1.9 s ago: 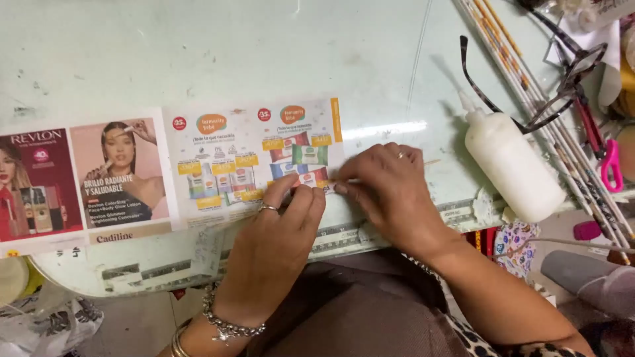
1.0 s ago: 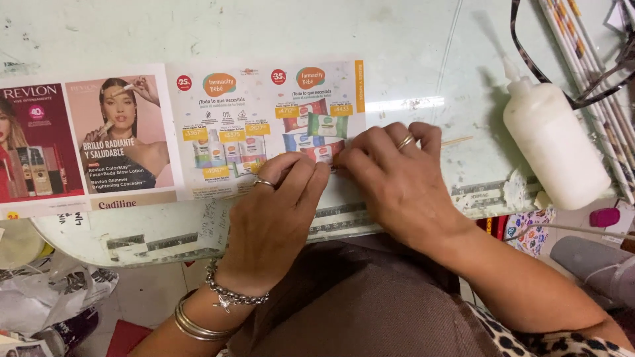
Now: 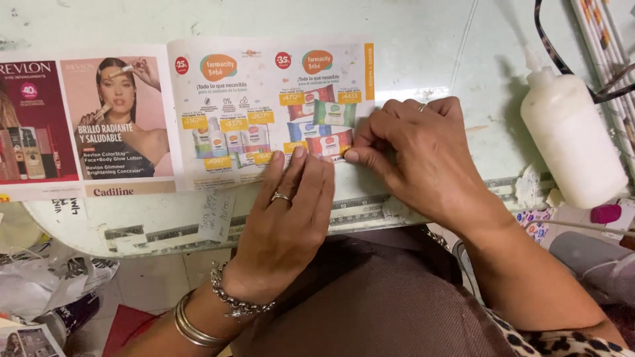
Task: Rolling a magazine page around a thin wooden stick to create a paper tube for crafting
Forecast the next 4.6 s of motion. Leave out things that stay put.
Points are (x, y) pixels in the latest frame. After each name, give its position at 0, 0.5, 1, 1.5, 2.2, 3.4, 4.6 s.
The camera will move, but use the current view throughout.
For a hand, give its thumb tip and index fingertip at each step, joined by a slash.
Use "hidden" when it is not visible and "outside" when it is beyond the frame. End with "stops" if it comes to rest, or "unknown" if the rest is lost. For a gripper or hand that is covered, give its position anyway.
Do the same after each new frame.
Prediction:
left hand: (324, 178)/(330, 162) (321, 169)/(321, 161) (318, 168)/(322, 165) (312, 164)/(323, 155) (317, 159)/(305, 113) (306, 162)/(319, 156) (303, 152)/(312, 159)
right hand: (346, 152)/(368, 151) (346, 146)/(368, 148) (338, 145)/(357, 148) (336, 205)/(331, 163) (333, 206)/(329, 159) (369, 154)/(358, 137) (345, 150)/(345, 145)

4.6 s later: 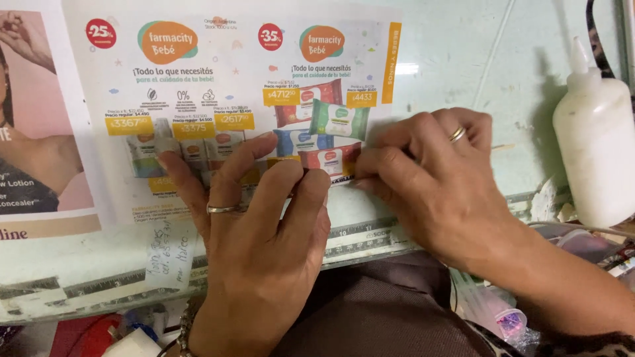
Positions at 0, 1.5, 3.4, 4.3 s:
printed magazine page: (91, 119) (95, 111) (129, 109) (84, 115)
thin wooden stick: (339, 180) (343, 176) (321, 171) (295, 179)
left hand: (304, 172)/(319, 184) (337, 199)/(329, 168) (324, 161)/(287, 98) (304, 163)/(315, 167)
right hand: (358, 168)/(358, 161) (342, 226)/(353, 173) (481, 135)/(477, 126) (402, 154)/(379, 156)

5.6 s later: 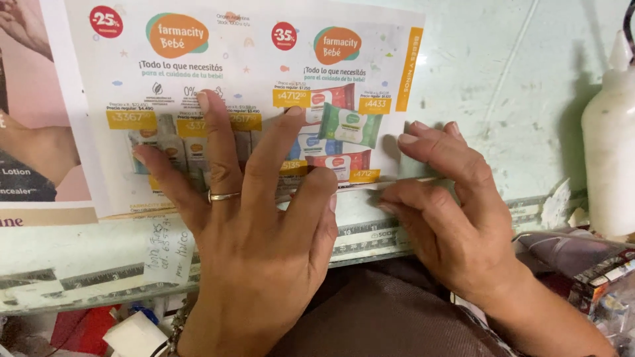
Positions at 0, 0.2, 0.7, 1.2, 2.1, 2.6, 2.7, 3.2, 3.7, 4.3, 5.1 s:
printed magazine page: (89, 105) (91, 108) (96, 111) (103, 115) (99, 115) (101, 115) (102, 116) (105, 117) (104, 120) (118, 124) (108, 121)
thin wooden stick: (306, 193) (308, 195) (313, 202) (318, 202) (316, 203) (315, 201) (317, 200) (317, 198) (319, 198) (313, 202) (312, 198)
left hand: (322, 178)/(323, 180) (321, 185)/(322, 187) (326, 168)/(329, 184) (349, 204)/(347, 203) (333, 196)/(351, 192) (334, 197)/(346, 191) (338, 195)/(346, 194) (338, 199)/(343, 195) (344, 218)/(341, 189) (332, 226)/(304, 170) (317, 227)/(285, 161)
right hand: (388, 200)/(392, 191) (379, 205)/(381, 196) (383, 216)/(400, 184) (381, 190)/(398, 176) (379, 222)/(384, 198) (378, 179)/(388, 170) (379, 178)/(388, 172) (377, 187)/(394, 178) (378, 186)/(399, 187) (361, 206)/(355, 191) (366, 217)/(351, 180)

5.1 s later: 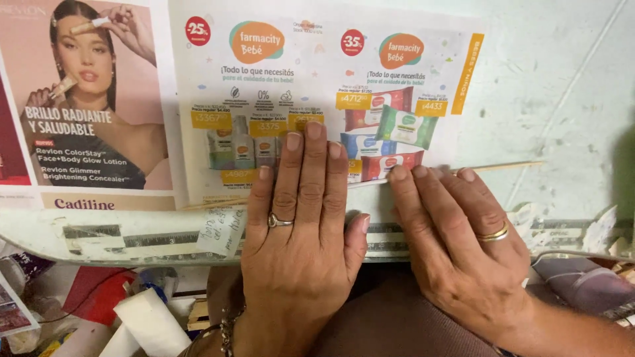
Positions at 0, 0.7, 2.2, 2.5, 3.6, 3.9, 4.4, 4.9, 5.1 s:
printed magazine page: (179, 103) (180, 100) (184, 96) (217, 87) (172, 109) (183, 109) (183, 105) (182, 105) (176, 108)
thin wooden stick: (362, 184) (362, 180) (339, 176) (368, 165) (317, 187) (324, 184) (330, 180) (324, 181) (322, 181)
left hand: (365, 212)/(336, 147) (367, 209)/(377, 151) (376, 203)/(379, 148) (376, 207)/(382, 150) (347, 194)/(329, 124) (357, 176)/(308, 103) (342, 172)/(304, 99) (340, 164)/(292, 96) (322, 169)/(288, 97)

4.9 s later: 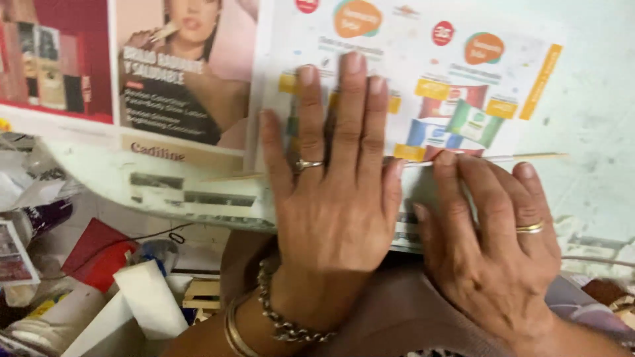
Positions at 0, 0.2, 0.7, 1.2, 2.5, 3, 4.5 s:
printed magazine page: (266, 75) (264, 77) (263, 74) (261, 73) (265, 75) (266, 75) (246, 75)
thin wooden stick: (387, 167) (388, 166) (390, 164) (387, 162) (389, 154) (388, 152) (367, 143)
left hand: (405, 153)/(377, 80) (398, 153)/(376, 80) (356, 133)/(359, 65) (352, 125)/(358, 57) (344, 107)/(348, 30) (339, 101)/(347, 25) (252, 88)/outside
right hand: (420, 206)/(443, 156) (419, 204)/(443, 157) (418, 208)/(443, 154) (417, 204)/(429, 154) (385, 212)/(412, 145) (378, 211)/(400, 153) (369, 192)/(393, 132)

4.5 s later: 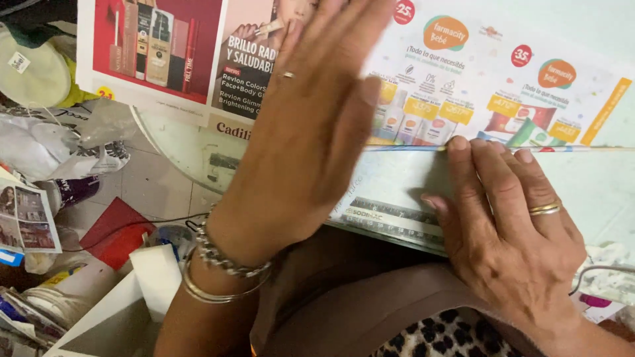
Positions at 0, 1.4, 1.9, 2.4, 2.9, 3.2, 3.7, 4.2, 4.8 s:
printed magazine page: (342, 74) (352, 74) (351, 71) (354, 66) (354, 68) (355, 68) (358, 67) (362, 66) (368, 66)
thin wooden stick: (446, 149) (438, 149) (436, 147) (443, 142) (438, 137) (440, 135) (441, 130) (452, 126) (468, 122)
left hand: (375, 85)/(390, 8) (365, 128)/(361, 141) (367, 142)/(358, 110) (393, 144)/(357, 69) (393, 132)/(354, 57) (391, 126)/(353, 50) (393, 115)/(352, 40) (389, 106)/(350, 27) (418, 104)/(365, 24)
right hand: (428, 197)/(458, 143) (416, 202)/(446, 149) (417, 194)/(445, 149) (413, 197)/(446, 138) (408, 204)/(443, 135) (408, 195)/(442, 132) (402, 204)/(446, 123) (420, 181)/(440, 122) (457, 175)/(504, 119)

